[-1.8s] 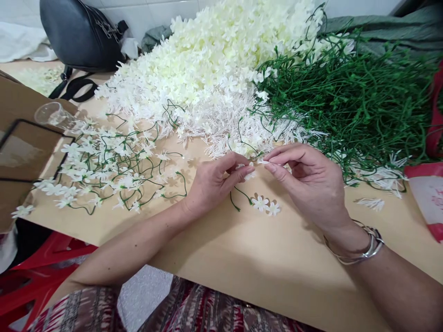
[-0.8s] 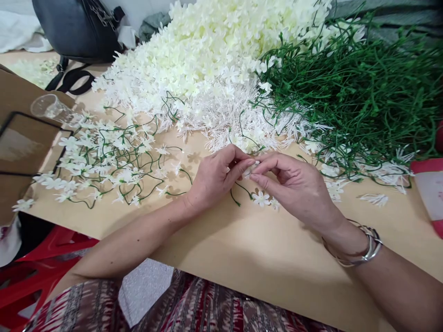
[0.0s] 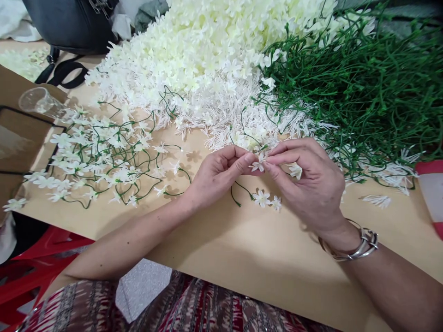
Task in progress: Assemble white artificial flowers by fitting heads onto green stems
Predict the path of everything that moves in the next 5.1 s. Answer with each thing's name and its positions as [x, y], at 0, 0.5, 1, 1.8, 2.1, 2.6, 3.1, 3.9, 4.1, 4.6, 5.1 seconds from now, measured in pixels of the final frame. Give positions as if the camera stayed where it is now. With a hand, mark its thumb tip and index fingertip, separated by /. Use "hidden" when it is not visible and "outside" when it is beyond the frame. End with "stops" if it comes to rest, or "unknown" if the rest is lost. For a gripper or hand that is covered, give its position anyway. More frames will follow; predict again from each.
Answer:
white flower head: [259, 163] [258, 161] [261, 160] [267, 162] [267, 162] [276, 151] [281, 155] [265, 170] [264, 171] stops
left hand: [264, 158]/[255, 165] [260, 164]/[257, 161] [265, 169]/[265, 161] [265, 173]/[257, 163] [266, 171]/[260, 165] [256, 180]/[262, 178] [253, 173]/[250, 177] [257, 171]/[251, 170] [258, 171]/[252, 171] [265, 175]/[254, 175] [263, 175]/[252, 176]
right hand: [266, 162]/[265, 167] [262, 165]/[261, 168] [262, 163]/[262, 167] [266, 166]/[272, 173] [267, 168]/[269, 176] [279, 150]/[279, 153] [270, 156]/[279, 157] [256, 172]/[264, 174] [256, 172]/[263, 174] [254, 175]/[263, 177] [251, 176]/[260, 178]

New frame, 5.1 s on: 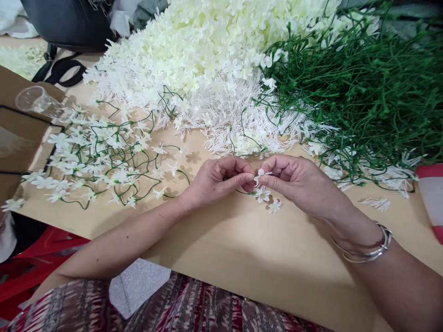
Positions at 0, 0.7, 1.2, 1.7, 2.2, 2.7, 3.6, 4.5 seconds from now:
green forked stem: [239, 190] [241, 190] [241, 190] [241, 191] [238, 209] [230, 196] stops
white flower head: [261, 176] [263, 172] [263, 171] [263, 172] [257, 202] [258, 214] stops
white flower head: [262, 194] [262, 194] [262, 194] [262, 194] [262, 194] [262, 194] [273, 176] [264, 154]
thin white stamen: hidden hidden hidden hidden [286, 142] [291, 139] [297, 141] [280, 153]
left hand: [263, 178]/[252, 179] [266, 176]/[254, 176] [262, 174]/[252, 176] [264, 176]/[250, 177] [253, 200]/[246, 204] [263, 199]/[273, 192] [261, 178]/[269, 174] [266, 155]/[256, 158]
right hand: [250, 179]/[260, 180] [261, 175]/[262, 166] [254, 175]/[261, 174] [255, 175]/[262, 172] [289, 145]/[284, 148] [296, 141]/[286, 146] [299, 140]/[296, 146] [278, 156]/[286, 154]

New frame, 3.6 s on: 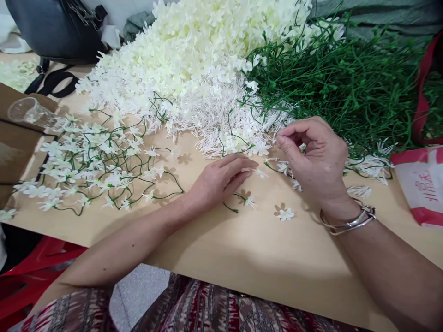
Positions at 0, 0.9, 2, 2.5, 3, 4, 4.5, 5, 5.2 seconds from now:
green forked stem: [228, 199] [228, 199] [228, 199] [228, 199] [232, 204] [228, 191] [235, 191] [228, 199] [230, 201]
white flower head: [249, 201] [249, 201] [249, 201] [249, 201] [250, 209] [255, 190] [255, 192] [256, 195] [256, 196]
white flower head: [259, 172] [247, 151] [249, 152] [254, 155] [261, 152] [254, 164] [247, 176] [243, 178] [241, 180]
thin white stamen: [279, 137] [262, 149] hidden hidden hidden hidden hidden hidden hidden
left hand: [249, 175]/[257, 170] [251, 151]/[244, 156] [256, 153]/[246, 157] [259, 159]/[252, 162] [233, 218]/[234, 217] [240, 178]/[241, 177] [241, 176]/[241, 176] [243, 179]/[239, 186] [244, 181]/[240, 188]
right hand: [280, 137]/[278, 142] [261, 152]/[268, 149] [258, 158]/[256, 160] [254, 156]/[257, 152] [261, 150]/[264, 152] [251, 164]/[254, 163] [243, 173]/[245, 176] [239, 179]/[244, 181] [238, 181]/[244, 184]

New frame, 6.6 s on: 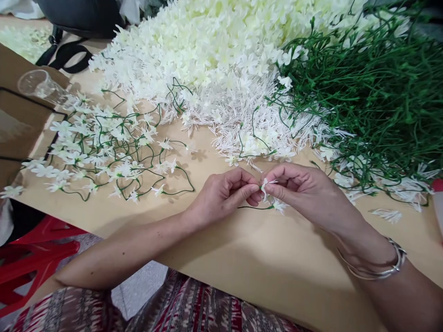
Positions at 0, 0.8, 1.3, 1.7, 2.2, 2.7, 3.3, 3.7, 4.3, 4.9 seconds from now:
green forked stem: [246, 207] [190, 186] stops
white flower head: [279, 206] [155, 187] stops
white flower head: [265, 186] [169, 162] stops
white flower head: [303, 226] [303, 226] [262, 195] [263, 208] [262, 218] stops
white flower head: hidden hidden [232, 159] [232, 159] [231, 157] [249, 168] [262, 177] [261, 177] [263, 179] [261, 186]
thin white stamen: hidden [257, 167] [257, 167] [254, 172] [285, 156] [264, 172] [267, 175] [269, 177] hidden hidden
left hand: [266, 187]/[255, 193] [219, 141]/[238, 164] [268, 204]/[262, 192] [265, 210]/[265, 207] [231, 164]/[233, 157] [244, 168]/[240, 168] [265, 184]/[256, 177] [266, 184]/[256, 176] [268, 186]/[261, 179] [271, 195]/[252, 167]
right hand: [257, 187]/[263, 190] [273, 172]/[279, 174] [262, 192]/[266, 199] [261, 172]/[256, 176] [281, 160]/[280, 158] [264, 175]/[263, 174] [256, 183]/[262, 181] [259, 181]/[270, 174] [257, 184]/[267, 171] [258, 185]/[259, 184]

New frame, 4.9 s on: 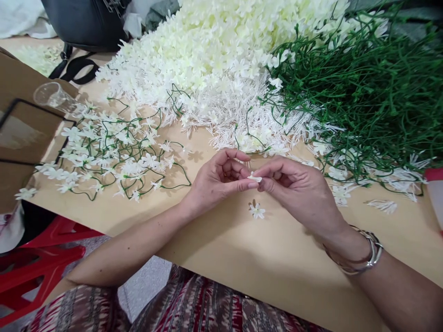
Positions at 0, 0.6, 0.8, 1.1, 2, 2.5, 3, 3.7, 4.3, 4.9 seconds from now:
white flower head: [255, 179] [278, 159] [294, 149] [308, 138] [301, 138] [302, 141] [292, 151] [290, 152] [277, 157] [277, 156]
green forked stem: [248, 133] [248, 133] [248, 133] [248, 133] [256, 137] [270, 143] [256, 164] [249, 160] stops
left hand: [263, 187]/[247, 162] [263, 214]/[261, 209] [261, 211]/[261, 209] [257, 178]/[259, 167] [263, 150]/[256, 147] [275, 139]/[274, 138] [288, 151]/[277, 156] [285, 152]/[275, 157] [281, 155]/[267, 162] [283, 158]/[268, 163]
right hand: [252, 179]/[253, 178] [272, 158]/[280, 161] [289, 147]/[296, 150] [304, 137]/[314, 140] [296, 137]/[307, 140] [299, 139]/[302, 140] [285, 149]/[286, 151] [285, 149]/[286, 154] [268, 159]/[276, 161] [269, 156]/[274, 158]

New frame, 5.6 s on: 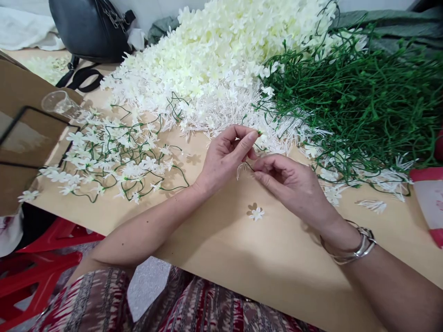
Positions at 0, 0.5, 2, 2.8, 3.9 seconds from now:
white flower head: [258, 213] [258, 213] [261, 148] [273, 153] [278, 154]
white flower head: [262, 138] [272, 157] [219, 223] stops
green forked stem: [246, 161] [234, 178] [217, 195] stops
left hand: [263, 130]/[253, 142] [276, 161]/[262, 167] [265, 152]/[260, 145] [277, 157]/[268, 152] [290, 161]/[272, 155]
right hand: [251, 173]/[253, 172] [272, 155]/[274, 153] [286, 152]/[285, 151] [273, 159]/[272, 163] [276, 157]/[280, 159]

